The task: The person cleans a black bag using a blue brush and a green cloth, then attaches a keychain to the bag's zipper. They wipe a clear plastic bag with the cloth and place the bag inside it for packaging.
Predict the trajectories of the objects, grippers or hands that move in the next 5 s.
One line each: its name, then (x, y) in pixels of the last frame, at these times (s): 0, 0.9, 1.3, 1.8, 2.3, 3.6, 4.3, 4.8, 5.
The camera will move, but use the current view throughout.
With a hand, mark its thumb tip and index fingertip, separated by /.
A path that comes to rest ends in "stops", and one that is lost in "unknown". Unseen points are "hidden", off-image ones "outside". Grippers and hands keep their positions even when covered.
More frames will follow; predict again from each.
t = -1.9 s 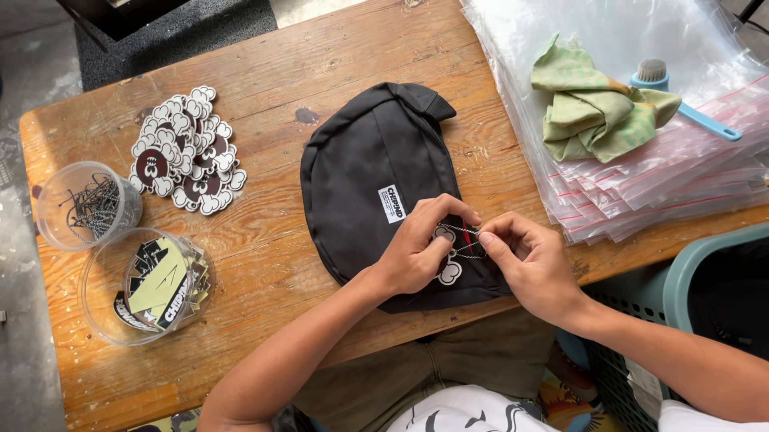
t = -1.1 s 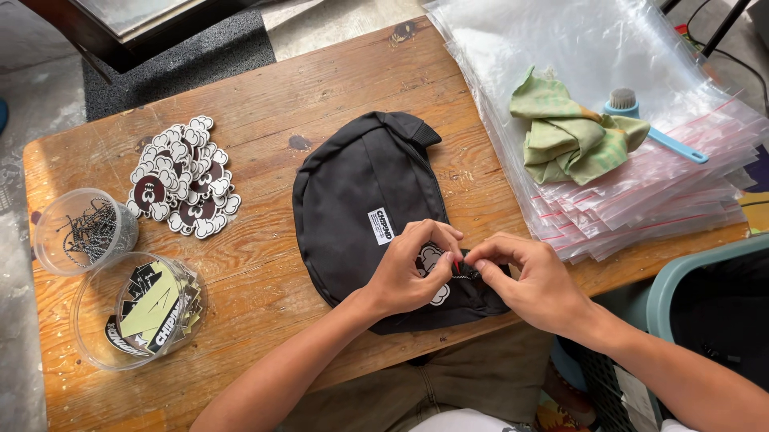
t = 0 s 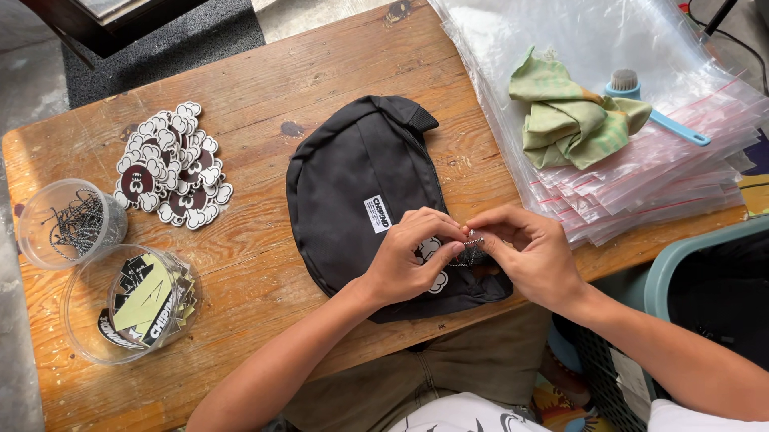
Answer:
left hand: (464, 244)/(466, 242) (459, 243)/(461, 246) (459, 243)/(456, 249) (460, 245)/(459, 251) (461, 250)/(456, 254) (455, 245)/(459, 253) (447, 237)/(446, 250) (444, 236)/(439, 250) (444, 235)/(438, 251)
right hand: (475, 233)/(468, 220) (467, 237)/(463, 228) (466, 241)/(459, 238) (466, 245)/(459, 246) (467, 244)/(462, 247) (464, 244)/(462, 247) (470, 237)/(468, 240) (473, 238)/(474, 242) (474, 238)/(474, 242)

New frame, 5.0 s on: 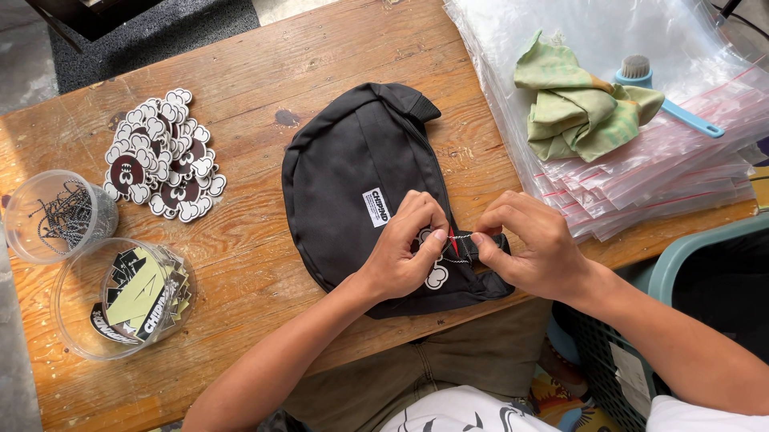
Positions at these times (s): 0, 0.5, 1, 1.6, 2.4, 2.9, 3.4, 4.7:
skull and crossbones keychain: (428, 254) (427, 253) (424, 253) (425, 253) (429, 254) (427, 255) (429, 255) (444, 245)
left hand: (446, 228)/(439, 243) (452, 234)/(445, 248) (460, 238)/(460, 241) (458, 235)/(458, 243) (457, 233)/(452, 237) (456, 232)/(453, 240) (458, 233)/(453, 244) (455, 254)/(457, 228)
right hand: (476, 230)/(477, 235) (468, 243)/(470, 250) (470, 234)/(466, 248) (465, 240)/(465, 243) (466, 232)/(468, 242) (464, 235)/(465, 240) (470, 236)/(469, 243) (480, 216)/(485, 217)

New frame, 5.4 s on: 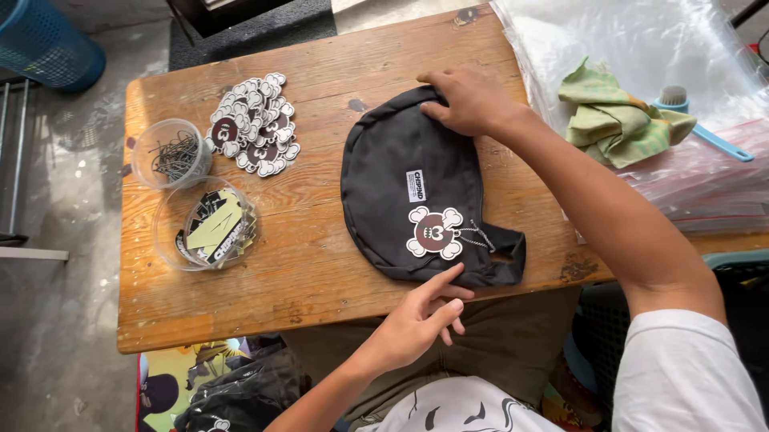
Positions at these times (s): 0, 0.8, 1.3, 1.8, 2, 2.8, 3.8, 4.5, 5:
black bag with white label: (411, 186) (609, 255) outside (724, 364) stops
green cloth: (619, 121) (619, 121) (619, 121) (619, 121) (619, 121) (619, 121) (619, 121) (611, 113) (433, 180)
blue brush: (699, 130) (699, 130) (699, 130) (699, 130) (699, 130) (679, 121) (692, 122) (705, 120) (734, 154)
clear plastic zip bag: hidden hidden hidden hidden hidden hidden (638, 99) (611, 96) (459, 128)
left hand: (458, 303)/(463, 266) (494, 197)/(483, 204) outside (752, 275)/outside (641, 196)/(660, 183) (598, 184)/(622, 170) (583, 177)/(599, 166) (581, 139)/(579, 146) (402, 214)/(405, 221)
right hand: (423, 108)/(421, 76) outside outside outside (716, 220)/(753, 221) (679, 146)/(691, 139) (695, 144)/(701, 136) (705, 143)/(705, 134) (603, 137)/(628, 114)

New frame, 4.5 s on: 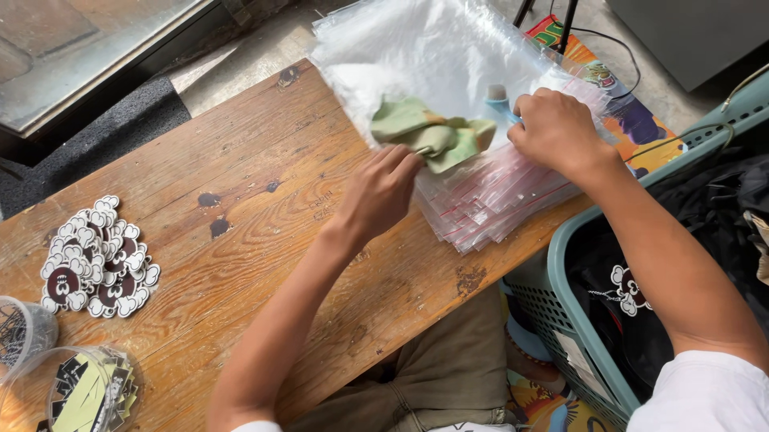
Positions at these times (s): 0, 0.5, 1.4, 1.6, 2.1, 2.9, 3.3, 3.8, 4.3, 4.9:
green cloth: (433, 134) (292, 260) (239, 248) (263, 286) (252, 310) (195, 162) (232, 254) (244, 148) (250, 164) (313, 136)
blue brush: (509, 114) (534, 147) (464, 129) stops
clear plastic zip bag: (433, 114) (301, 198) (276, 244) stops
left hand: (417, 167)/(419, 172) (276, 306)/(280, 313) (222, 296)/(208, 257) (220, 308)/(204, 258) (256, 335)/(193, 258) (270, 332)/(191, 266) (262, 331)/(186, 276) (269, 336)/(242, 270) stops
right hand: (524, 127)/(523, 117) (441, 153)/(453, 125) (269, 276)/(223, 257) (285, 320)/(264, 312) (279, 323)/(239, 313) (199, 180)/(191, 158) (258, 266)/(220, 248) (249, 179)/(240, 153) (262, 187)/(242, 163) (316, 167)/(311, 137)

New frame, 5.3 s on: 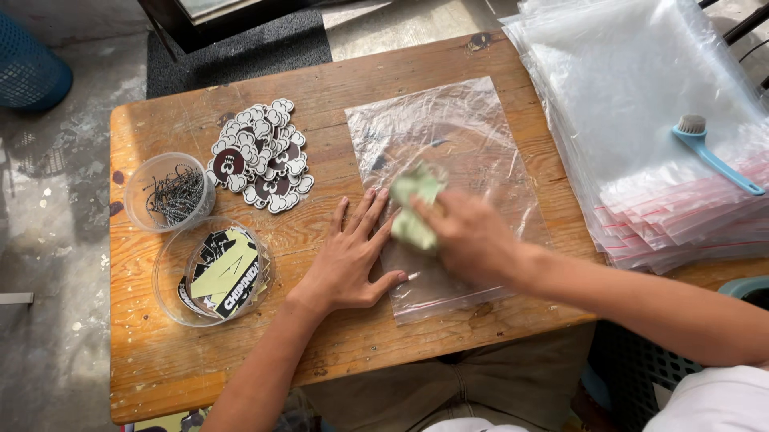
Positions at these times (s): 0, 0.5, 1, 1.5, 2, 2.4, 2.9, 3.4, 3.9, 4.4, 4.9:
green cloth: (418, 206) (519, 141) (487, 238) (453, 230) (402, 251) (401, 339) (422, 293) (422, 293) (418, 291) (400, 264) (372, 101)
left hand: (408, 279)/(404, 214) (409, 279)/(405, 213) (407, 289)/(404, 216) (400, 294)/(397, 222) (378, 251)/(394, 213) (384, 241)/(394, 211) (395, 243)/(396, 210) (398, 243)/(398, 209) (393, 242)/(394, 212) (396, 299)/(380, 194) (402, 318)/(387, 204)
right hand: (439, 228)/(420, 194) (514, 177)/(519, 143) (493, 272)/(484, 236) (472, 260)/(452, 231) (436, 273)/(397, 249) (433, 355)/(394, 345) (446, 315)/(417, 297) (462, 315)/(419, 295) (451, 316)/(416, 296) (429, 283)/(393, 264) (383, 130)/(368, 106)

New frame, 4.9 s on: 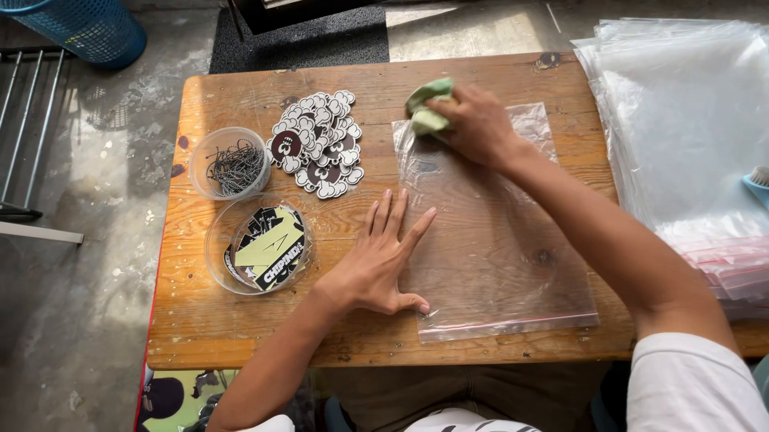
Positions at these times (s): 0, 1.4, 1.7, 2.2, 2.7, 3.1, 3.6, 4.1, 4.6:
green cloth: (430, 107) (517, 191) (487, 229) (551, 225) (421, 326) (409, 191) (432, 167) (519, 314) (543, 309)
left hand: (430, 324)/(433, 210) (437, 285)/(440, 215) (438, 282)/(441, 216) (436, 271)/(440, 215) (411, 236)/(424, 196) (429, 287)/(402, 184) (413, 241)/(409, 187) (416, 242)/(421, 197) (425, 260)/(451, 230)
right hand: (436, 136)/(426, 111) (519, 222)/(513, 190) (506, 256)/(492, 222) (564, 258)/(555, 220) (454, 341)/(413, 324) (430, 208)/(400, 191) (441, 198)/(432, 165) (543, 337)/(512, 307) (558, 327)/(531, 303)

